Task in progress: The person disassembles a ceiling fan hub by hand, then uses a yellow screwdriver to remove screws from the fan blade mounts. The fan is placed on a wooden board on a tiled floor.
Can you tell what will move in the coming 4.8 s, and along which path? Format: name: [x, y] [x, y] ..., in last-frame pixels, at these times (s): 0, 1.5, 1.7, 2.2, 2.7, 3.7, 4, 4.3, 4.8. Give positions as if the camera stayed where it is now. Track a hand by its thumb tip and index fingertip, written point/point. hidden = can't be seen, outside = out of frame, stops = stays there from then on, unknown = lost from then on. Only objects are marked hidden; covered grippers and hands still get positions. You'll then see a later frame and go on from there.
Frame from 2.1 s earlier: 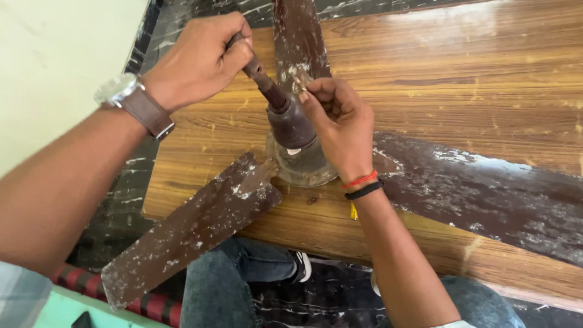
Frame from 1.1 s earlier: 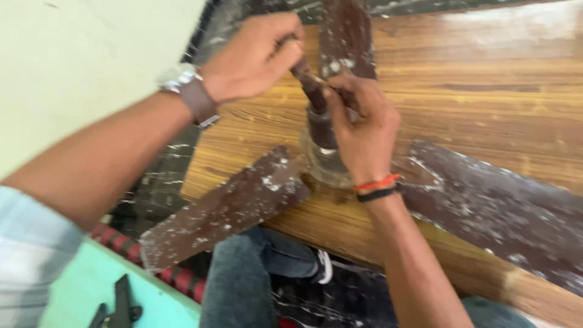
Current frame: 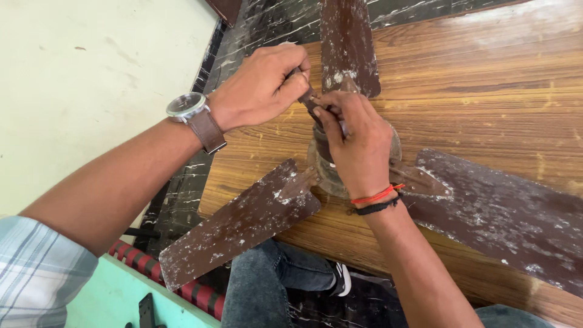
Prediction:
brown three-blade ceiling fan: [335, 159] [327, 162] [327, 163] [326, 161] [310, 160] [293, 142] [297, 142] [306, 136] [324, 134]
small rusty bolt: [315, 98] [300, 105] [298, 106] [299, 106] [255, 111] hidden hidden hidden [198, 66]
left hand: [303, 77]/[296, 75] [313, 82]/[303, 71] [310, 83]/[302, 73] [297, 100]/[295, 58] [320, 114]/[306, 73] [286, 59]/[281, 62] [277, 48]/[272, 51] [290, 46]/[289, 38] [336, 148]/[278, 100]
right hand: [319, 109]/[324, 97] [318, 110]/[321, 96] [316, 111]/[319, 99] [318, 111]/[323, 98] [334, 132]/[315, 80] [348, 190]/[357, 183] [356, 204]/[357, 195] [366, 214]/[356, 201] [370, 210]/[371, 201]

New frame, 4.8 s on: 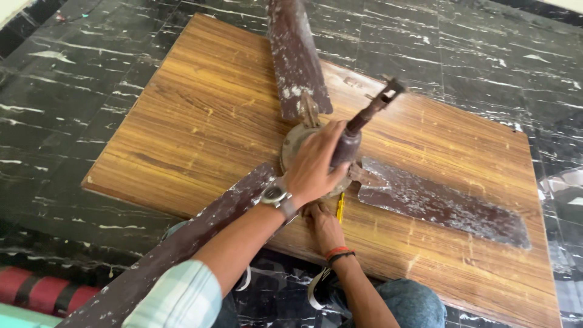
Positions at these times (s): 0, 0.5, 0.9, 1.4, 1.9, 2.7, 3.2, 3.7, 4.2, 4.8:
small metal nut: hidden hidden hidden [316, 198] [318, 171] [321, 109] [323, 112] [315, 109] [325, 114] [365, 81]
left hand: [347, 167]/[341, 124] [310, 202]/[309, 184] [306, 203]/[318, 187] [308, 201]/[312, 193] [304, 173]/[306, 168] [316, 111]/[323, 108] [321, 118]/[326, 99] [311, 114]/[318, 106] [320, 120]/[319, 107] [358, 86]/[361, 72]
right hand: [307, 217]/[309, 211] [315, 218]/[318, 215] [320, 198]/[315, 196] [325, 201]/[324, 195] [334, 214]/[332, 205] [338, 207]/[334, 198] stops

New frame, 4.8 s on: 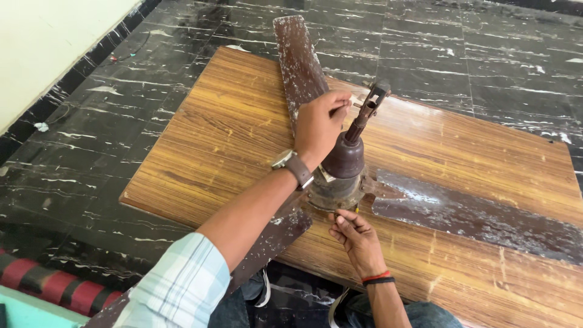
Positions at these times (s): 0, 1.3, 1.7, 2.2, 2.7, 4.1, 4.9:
small metal nut: [335, 214] [333, 212] [336, 212] [348, 202] [361, 191] hidden hidden
left hand: [349, 106]/[350, 93] [348, 109]/[353, 98] [346, 134]/[346, 116] [336, 225]/[340, 214] [317, 223]/[320, 215] [355, 127]/[359, 122] [348, 115]/[353, 104]
right hand: [343, 220]/[338, 212] [340, 217]/[335, 210] [343, 217]/[338, 209] [340, 224]/[332, 219] [360, 194]/[364, 188] [373, 116]/[379, 106] [372, 116]/[376, 107]

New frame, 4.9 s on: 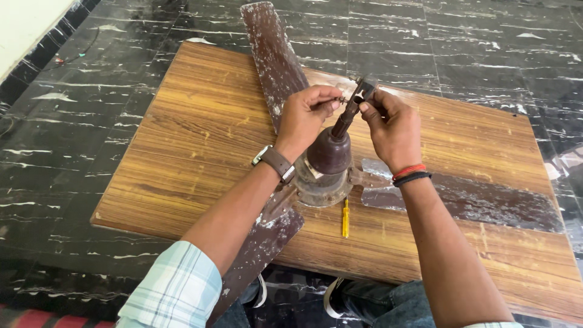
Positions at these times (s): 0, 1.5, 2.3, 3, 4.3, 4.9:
right hand: [363, 106]/[366, 95] [362, 107]/[365, 95] [361, 108]/[365, 96] [362, 107]/[365, 95] [352, 137]/[373, 99] [342, 196]/[340, 186]

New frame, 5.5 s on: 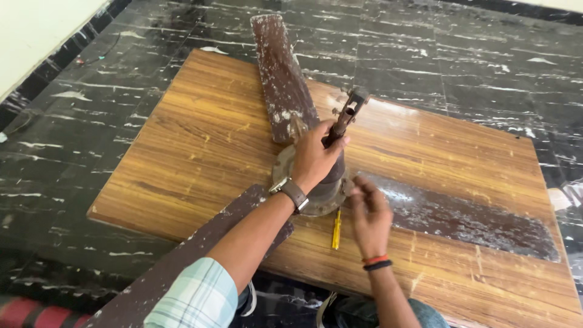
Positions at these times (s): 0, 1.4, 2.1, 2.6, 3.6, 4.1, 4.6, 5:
brown three-blade ceiling fan: [314, 175] [305, 178] [304, 177] [301, 177] [308, 181] stops
small metal nut: [335, 111] [335, 111] [335, 111] [335, 111] [347, 124] stops
left hand: [350, 140]/[342, 131] [347, 156]/[342, 140] [347, 155]/[340, 137] [347, 155]/[339, 137] [347, 123]/[349, 118] [345, 111]/[338, 116] [344, 128]/[347, 121] [349, 121]/[339, 124]
right hand: [353, 190]/[358, 175] [359, 101]/[360, 108] [356, 96]/[337, 92] [363, 100]/[342, 97] [367, 102]/[353, 98] [367, 103]/[356, 109] stops

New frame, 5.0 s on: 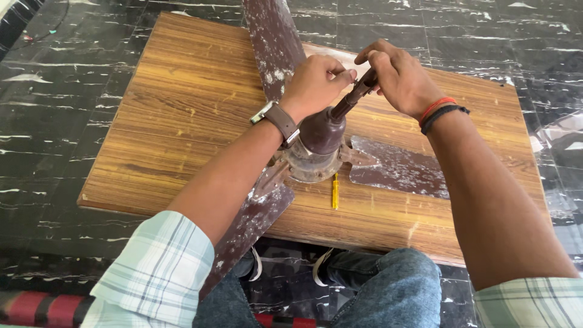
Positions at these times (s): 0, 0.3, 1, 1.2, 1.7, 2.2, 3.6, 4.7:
left hand: [354, 75]/[342, 79] [354, 79]/[352, 76] [356, 74]/[343, 79] [357, 77]/[346, 79] [346, 78]/[355, 75] [344, 86]/[354, 77] [346, 90]/[354, 80] [351, 90]/[356, 74]

